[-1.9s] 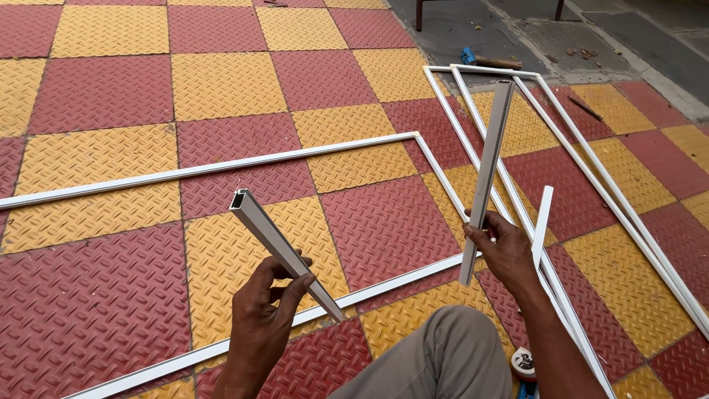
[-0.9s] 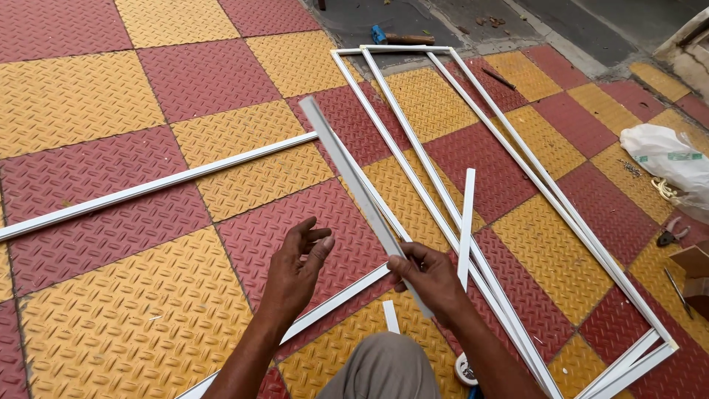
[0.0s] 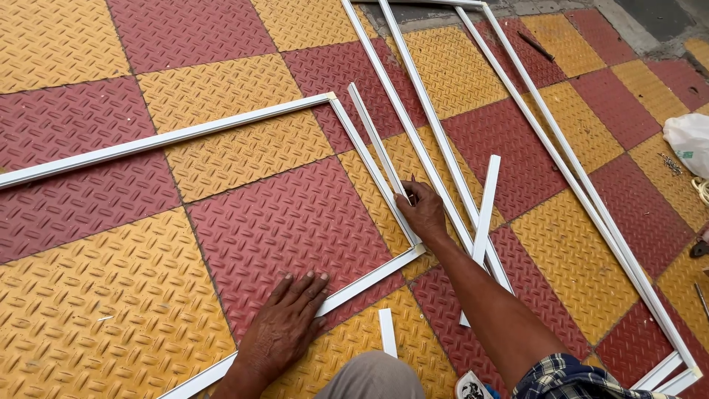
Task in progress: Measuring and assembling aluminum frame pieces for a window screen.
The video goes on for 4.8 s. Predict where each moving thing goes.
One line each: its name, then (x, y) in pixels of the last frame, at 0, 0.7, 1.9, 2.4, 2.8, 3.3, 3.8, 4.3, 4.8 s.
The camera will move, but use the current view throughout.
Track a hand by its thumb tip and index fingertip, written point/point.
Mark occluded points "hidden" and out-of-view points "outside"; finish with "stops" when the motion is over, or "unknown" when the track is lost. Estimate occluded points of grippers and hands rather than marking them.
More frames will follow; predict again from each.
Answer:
white aluminum crossbar: (385, 162) (381, 176) (379, 169) (329, 175) (100, 328) (44, 325) (56, 315) (47, 315) (45, 302)
short red pencil: (412, 188) (412, 196) (409, 189) hidden hidden hidden hidden hidden outside
left hand: (324, 322)/(323, 288) (328, 331)/(327, 300) (324, 324)/(323, 290) (289, 306)/(285, 282) (83, 378)/(80, 362) (115, 361)/(102, 360) (118, 357)/(97, 349) (116, 355)/(85, 342) (111, 351)/(54, 341)
right hand: (397, 196)/(402, 186) (396, 203)/(401, 194) (392, 199)/(396, 193) (338, 208)/(335, 201) (130, 339)/(147, 311) (92, 344)/(109, 314) (155, 363)/(162, 336) outside outside/(200, 392)

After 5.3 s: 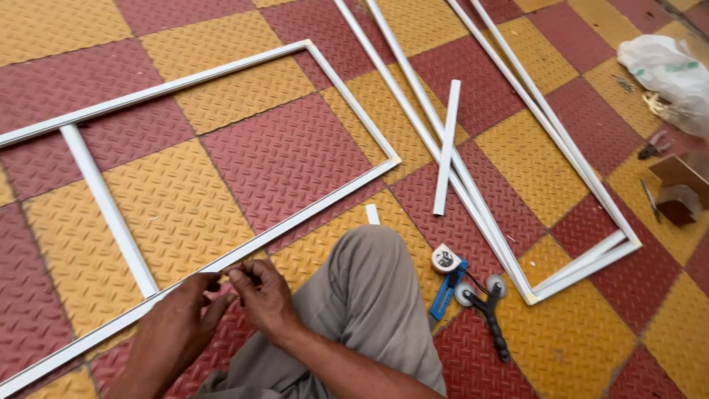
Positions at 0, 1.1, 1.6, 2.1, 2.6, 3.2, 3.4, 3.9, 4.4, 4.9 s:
white aluminum crossbar: (110, 211) (110, 211) (110, 211) (110, 211) (110, 211) (110, 211) (110, 211) (110, 211) (110, 211) (127, 188)
short red pencil: hidden hidden hidden hidden hidden (209, 249) (231, 239) (229, 281) (226, 319) (226, 319)
small metal connector clip: hidden hidden hidden hidden hidden hidden hidden (224, 227) (217, 232) (247, 241)
small metal connector clip: hidden outside outside outside outside (227, 252) (245, 241) (246, 264) (247, 286) (247, 286)
left hand: (230, 297)/(211, 283) outside outside outside outside (199, 232)/(207, 232) (202, 218)/(207, 218) (205, 229)/(213, 219) (198, 231)/(191, 218) (185, 224)/(161, 219)
right hand: (236, 273)/(235, 276) (256, 272)/(251, 273) (280, 245)/(280, 247) (240, 277)/(237, 277) (231, 251)/(223, 248) (238, 200)/(213, 217) (257, 196)/(233, 210) (246, 265)/(234, 256) (245, 266)/(237, 254) (238, 242)/(232, 234)

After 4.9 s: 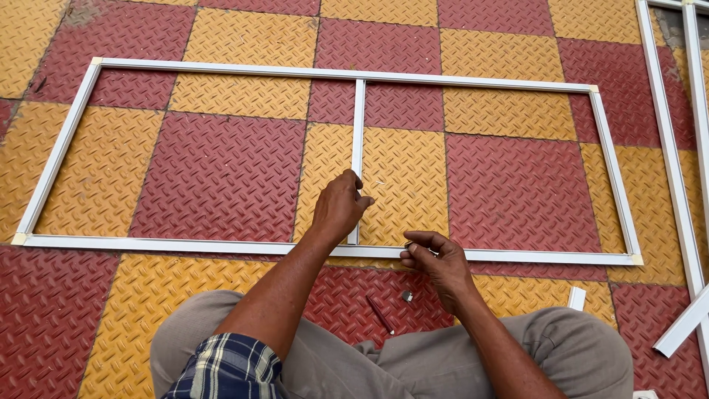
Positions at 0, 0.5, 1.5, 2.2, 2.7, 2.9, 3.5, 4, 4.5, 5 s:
white aluminum crossbar: (358, 160) (361, 162) (336, 133) (332, 135) (334, 125) (330, 116) (347, 145) (339, 122) (336, 120) (332, 116)
small metal connector clip: (408, 246) (414, 245) (436, 220) (433, 219) (427, 224) (423, 224) (427, 204) (422, 167) (419, 171) (414, 171)
left hand: (376, 207)/(360, 193) (375, 206)/(359, 208) (405, 186)/(389, 180) (402, 186)/(386, 179) (400, 184)/(385, 176) (398, 184)/(383, 177) (393, 169)/(380, 167) (383, 137)/(374, 140) (383, 136)/(371, 138) (381, 138)/(367, 139)
right hand: (412, 249)/(408, 237) (415, 248)/(413, 237) (443, 224)/(442, 218) (440, 223)/(438, 216) (429, 231)/(432, 222) (425, 232)/(427, 223) (429, 215)/(436, 204) (419, 177)/(426, 167) (419, 179)/(425, 169) (417, 182)/(418, 172)

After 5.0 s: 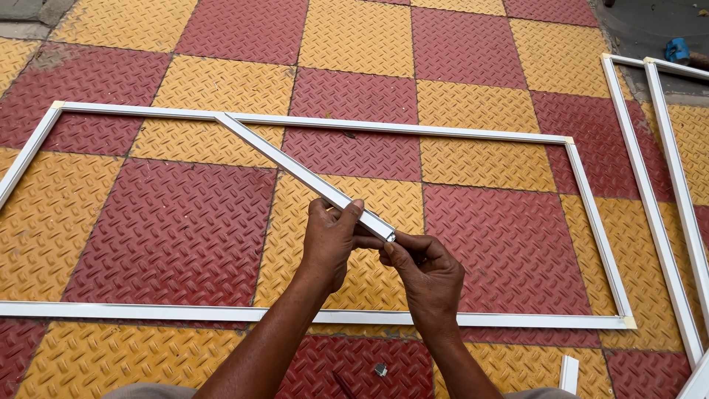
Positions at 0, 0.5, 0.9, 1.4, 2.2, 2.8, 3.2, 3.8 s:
white aluminum crossbar: (306, 176) (306, 166) (298, 154) (340, 142) (332, 257) (330, 234) (329, 239) (312, 239)
small metal connector clip: (391, 237) (389, 240) (383, 231) (385, 256) hidden hidden hidden hidden
small metal connector clip: (381, 369) (381, 369) (381, 369) hidden hidden (466, 246) (462, 248) hidden
left hand: (356, 201)/(342, 200) (359, 201)/(347, 199) (350, 193)/(337, 189) (370, 203)/(369, 199) (399, 273)/(396, 233) (390, 251)/(368, 233) (389, 256)/(366, 240) (381, 248)/(358, 235)
right hand: (394, 249)/(395, 238) (391, 248)/(392, 239) (391, 272)/(401, 260) (392, 366)/(392, 353) (430, 246)/(426, 239) (485, 248)/(475, 240) (472, 252)/(467, 244) (463, 253)/(464, 244)

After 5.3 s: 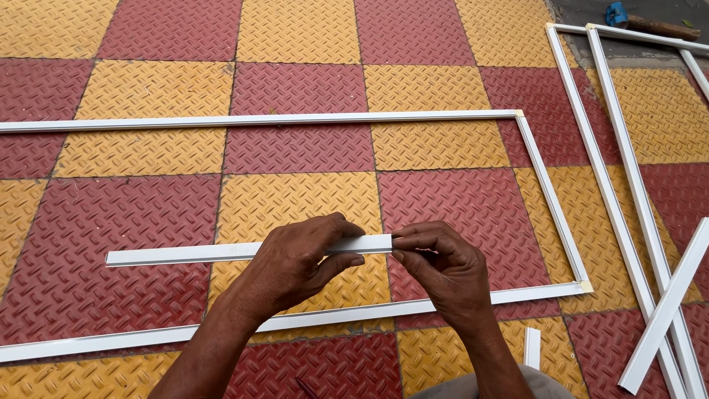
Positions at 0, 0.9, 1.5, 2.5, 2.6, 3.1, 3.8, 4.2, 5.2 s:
white aluminum crossbar: (250, 250) (264, 262) (286, 259) (262, 255) (258, 252) (262, 267) (243, 281) (236, 277) (242, 198)
small metal connector clip: (395, 243) (399, 240) (402, 245) (401, 252) (400, 252) (398, 250) (396, 267) (391, 268) hidden
left hand: (361, 264)/(357, 238) (362, 266)/(356, 247) (363, 270)/(360, 251) (365, 271)/(356, 254) (365, 273)/(355, 255) (364, 270)/(355, 256) (361, 277)/(354, 277) (359, 277)/(351, 275) (324, 209)/(309, 176)
right hand: (401, 257)/(399, 246) (407, 253)/(409, 236) (411, 255)/(416, 242) (408, 266)/(412, 259) (408, 267)/(410, 260) (408, 260)/(407, 244) (405, 274)/(403, 265) (400, 275)/(398, 268) (291, 316)/(295, 286)

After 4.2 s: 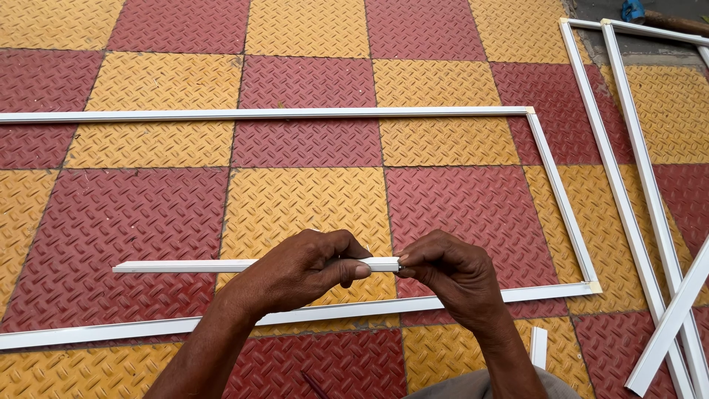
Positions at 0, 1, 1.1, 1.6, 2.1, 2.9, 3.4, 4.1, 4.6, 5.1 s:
white aluminum crossbar: (256, 266) (333, 190) (317, 189) (294, 198) (310, 181) (288, 211) stops
short red pencil: (315, 386) (315, 386) (315, 386) (315, 386) (315, 386) (341, 343) outside (479, 295) (416, 291) (666, 251)
white and orange tape measure: hidden hidden hidden hidden hidden outside outside (451, 358) (388, 345) (256, 291)
left hand: (368, 271)/(359, 270) (335, 203)/(320, 169) (324, 194)/(302, 161) (329, 225)/(300, 209) (231, 150)/(197, 141) (306, 202)/(287, 190) (366, 276)/(355, 258) (475, 374)/(455, 300) (412, 385)/(399, 320) (278, 289)/(268, 287)
right hand: (409, 271)/(407, 264) (299, 308)/(304, 278) (299, 303)/(302, 273) (309, 230)/(309, 234) (294, 212)/(304, 213) (353, 355)/(363, 347) outside (494, 323)/(468, 293) (424, 313)/(423, 295) (648, 259)/(650, 255)

